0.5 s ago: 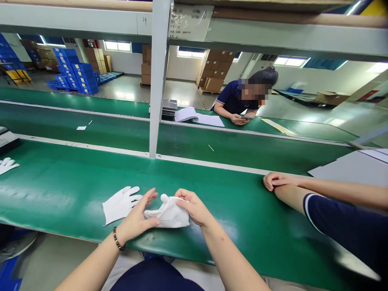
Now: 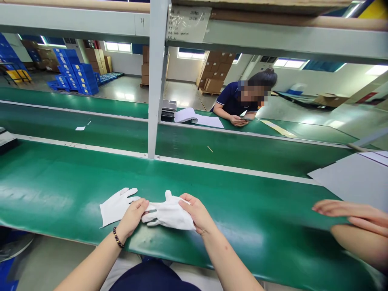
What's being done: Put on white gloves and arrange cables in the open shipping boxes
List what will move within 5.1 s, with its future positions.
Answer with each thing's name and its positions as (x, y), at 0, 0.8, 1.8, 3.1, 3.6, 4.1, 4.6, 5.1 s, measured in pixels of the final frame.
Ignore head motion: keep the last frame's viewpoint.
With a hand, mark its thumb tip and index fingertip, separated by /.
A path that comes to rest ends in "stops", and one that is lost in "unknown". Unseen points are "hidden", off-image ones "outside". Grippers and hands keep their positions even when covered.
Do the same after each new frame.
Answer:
white cotton glove: (170, 214) (179, 201) (166, 214) (154, 198) (145, 196) hidden hidden hidden
white cotton glove: (117, 207) (117, 207) (117, 207) (117, 207) (117, 207) (117, 207) (117, 207) (126, 207)
left hand: (150, 201)/(148, 210) (144, 216)/(147, 214) (142, 229)/(153, 223) (168, 193)/(175, 193) unknown
right hand: (179, 199)/(181, 203) (171, 221)/(169, 218) (155, 220)/(153, 224) (150, 222)/(151, 227) (137, 235)/(139, 240) (163, 223)/(159, 220) (134, 226)/(135, 215) (97, 225)/(98, 224)

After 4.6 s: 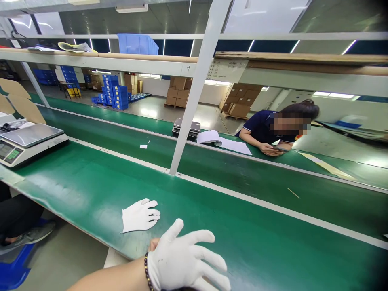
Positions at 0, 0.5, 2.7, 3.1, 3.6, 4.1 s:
white cotton glove: (139, 217) (147, 215) (157, 204) (164, 206) (172, 206) hidden
left hand: (181, 222)/(214, 240) (119, 198)/(131, 200) (162, 239)/(162, 245) (169, 245)/(165, 254) (177, 260)/(173, 264) (172, 207)/(173, 209)
right hand: (158, 234)/(158, 225) (121, 225)/(122, 224) (151, 197)/(145, 201) (174, 189)/(155, 178) (159, 193)/(163, 174) (162, 199)/(158, 192)

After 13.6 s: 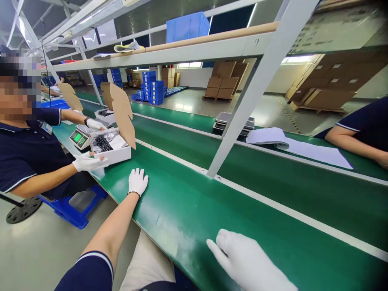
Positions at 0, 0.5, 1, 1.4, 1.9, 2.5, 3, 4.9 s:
white cardboard box with cables: (110, 148) (123, 151) (122, 153) (140, 174) (239, 231) (239, 225) (229, 220) (261, 245)
left hand: (147, 176)/(144, 170) (124, 167)/(120, 162) (127, 163)/(125, 162) (156, 187)/(155, 188) (209, 252)/(217, 249) (182, 225)/(191, 213) (184, 223)/(189, 209) (196, 182)/(199, 182)
right hand: (213, 241)/(227, 257) (225, 253)/(224, 240) (222, 250)/(222, 238) (217, 245)/(217, 233) (261, 262)/(259, 245) (231, 256)/(226, 241) (228, 247)/(224, 231) (291, 212)/(265, 216)

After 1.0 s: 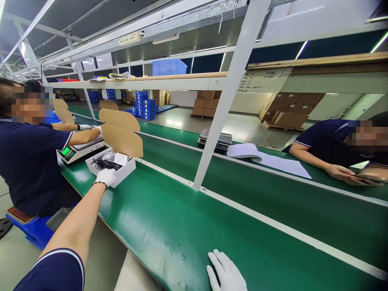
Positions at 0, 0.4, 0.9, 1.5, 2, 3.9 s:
white cardboard box with cables: (112, 166) (127, 185) (201, 226) (207, 225) (200, 221) (222, 239)
left hand: (116, 177)/(115, 176) (145, 200)/(143, 201) (190, 263)/(199, 259) (168, 239)/(176, 226) (170, 236)/(175, 221) (180, 193)/(185, 194)
right hand: (209, 266)/(210, 254) (204, 260)/(204, 247) (241, 272)/(240, 255) (213, 267)/(208, 252) (211, 258)/(207, 242) (258, 217)/(241, 224)

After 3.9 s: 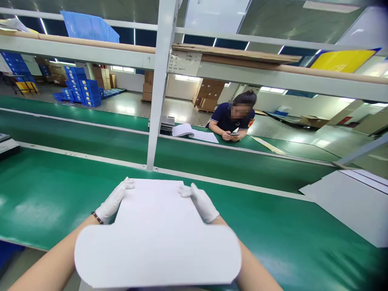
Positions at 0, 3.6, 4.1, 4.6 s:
white cardboard box with cables: (156, 218) (214, 205) (251, 204) (251, 204)
white cardboard box with cables: hidden (22, 180) (13, 183) (32, 201)
right hand: (190, 183)/(181, 192) (192, 211)/(195, 196) unknown

